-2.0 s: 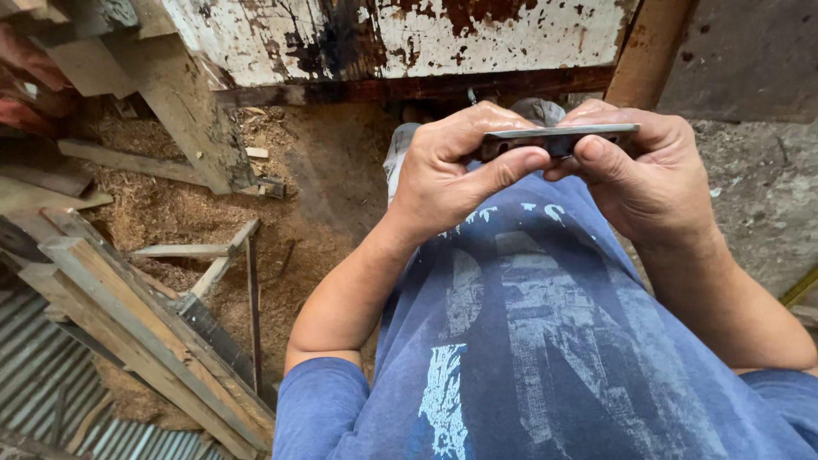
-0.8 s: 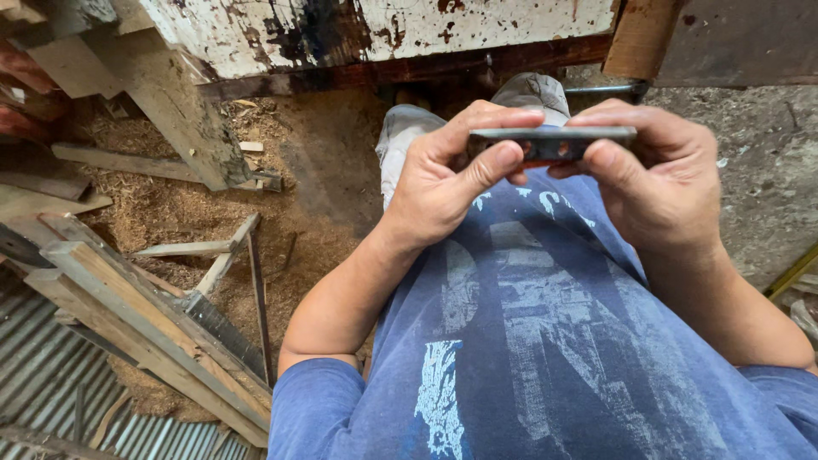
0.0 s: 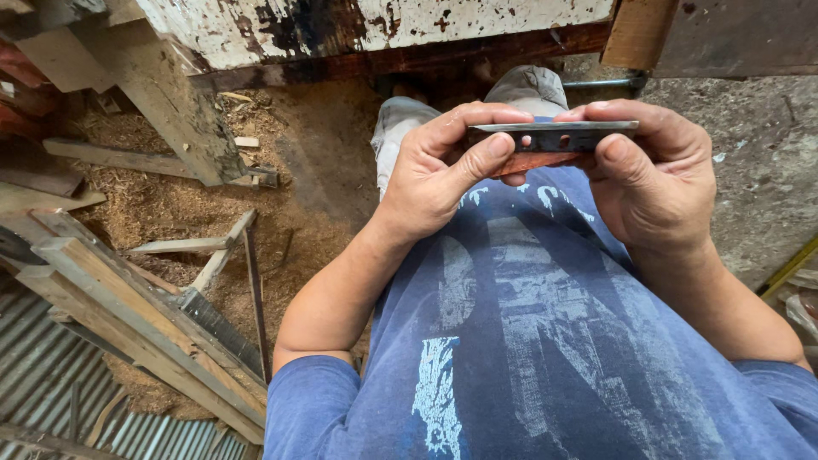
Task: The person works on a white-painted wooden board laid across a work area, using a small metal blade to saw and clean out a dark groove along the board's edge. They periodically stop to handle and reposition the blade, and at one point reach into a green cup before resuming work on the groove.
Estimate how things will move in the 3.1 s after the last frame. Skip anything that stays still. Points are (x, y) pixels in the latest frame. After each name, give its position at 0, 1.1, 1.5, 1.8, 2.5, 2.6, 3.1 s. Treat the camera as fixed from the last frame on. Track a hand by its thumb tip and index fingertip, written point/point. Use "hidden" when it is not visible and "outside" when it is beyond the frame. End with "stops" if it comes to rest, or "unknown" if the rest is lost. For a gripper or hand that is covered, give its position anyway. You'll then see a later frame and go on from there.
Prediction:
slotted metal blade with rusty backing strip: (552, 135) (546, 109) (549, 103) (561, 108) (504, 28) (485, 51) (386, 29)
left hand: (501, 144)/(518, 127) (526, 175)/(543, 129) (532, 169)/(549, 123) (548, 156)/(548, 121) (446, 90)/(453, 81) (422, 90)/(424, 74) (388, 51)/(387, 31)
right hand: (617, 148)/(604, 122) (614, 112)/(539, 90) (613, 106)/(542, 89) (604, 113)/(552, 82) (528, 43)/(532, 12) (516, 47)/(514, 19) (426, 37)/(418, 19)

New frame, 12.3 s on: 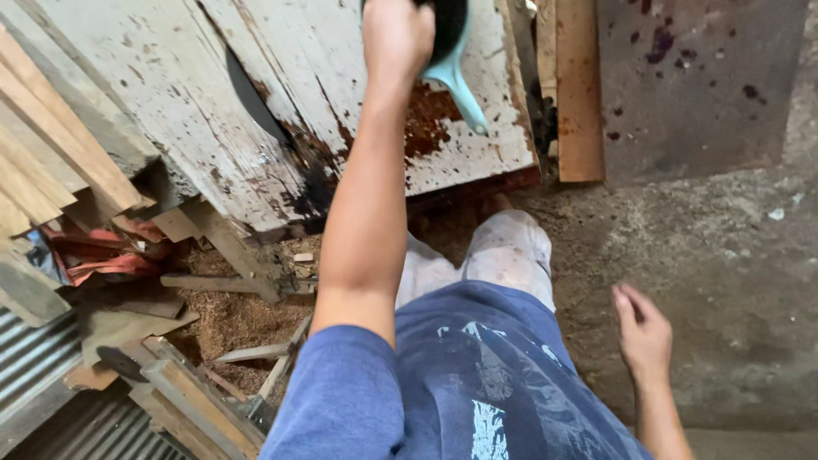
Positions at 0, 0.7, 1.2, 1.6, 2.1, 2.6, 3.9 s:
slotted metal blade with rusty backing strip: hidden (406, 219) (381, 390) (406, 414) (434, 403) (438, 410) (399, 366)
left hand: (427, 2)/outside (380, 240)/(383, 228) (361, 395)/(370, 378) (389, 419)/(382, 393) (424, 450)/(434, 439) (435, 457)/(445, 453) (376, 359)/(389, 341)
right hand: (619, 296)/(616, 287) (433, 226)/(429, 220) (397, 400)/(390, 394) (423, 427)/(410, 412) (454, 380)/(442, 369) (455, 379)/(442, 368) (398, 370)/(391, 349)

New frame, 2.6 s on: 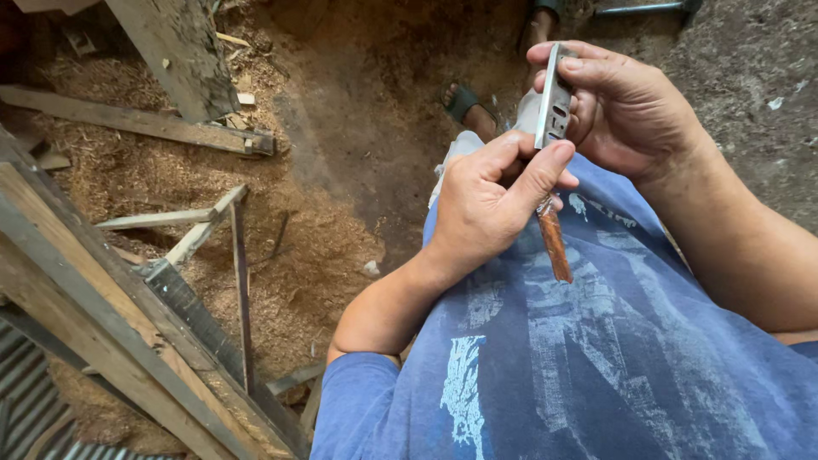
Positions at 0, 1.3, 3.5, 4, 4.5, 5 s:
slotted metal blade with rusty backing strip: (551, 109) (501, 16) outside outside outside outside
left hand: (563, 153)/(564, 166) outside outside outside outside outside
right hand: (578, 67)/(550, 61) (509, 7)/outside outside outside outside outside

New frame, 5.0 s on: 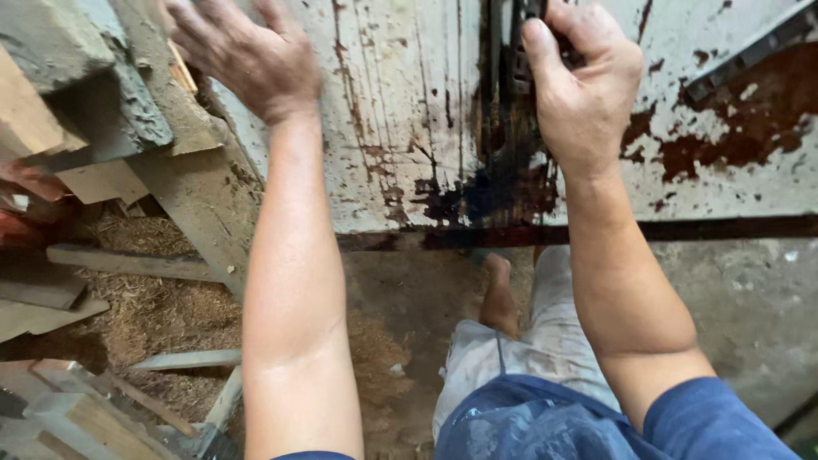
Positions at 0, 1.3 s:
slotted metal blade with rusty backing strip: (524, 45) (511, 6)
right hand: (538, 29)/(538, 16) (500, 4)/outside

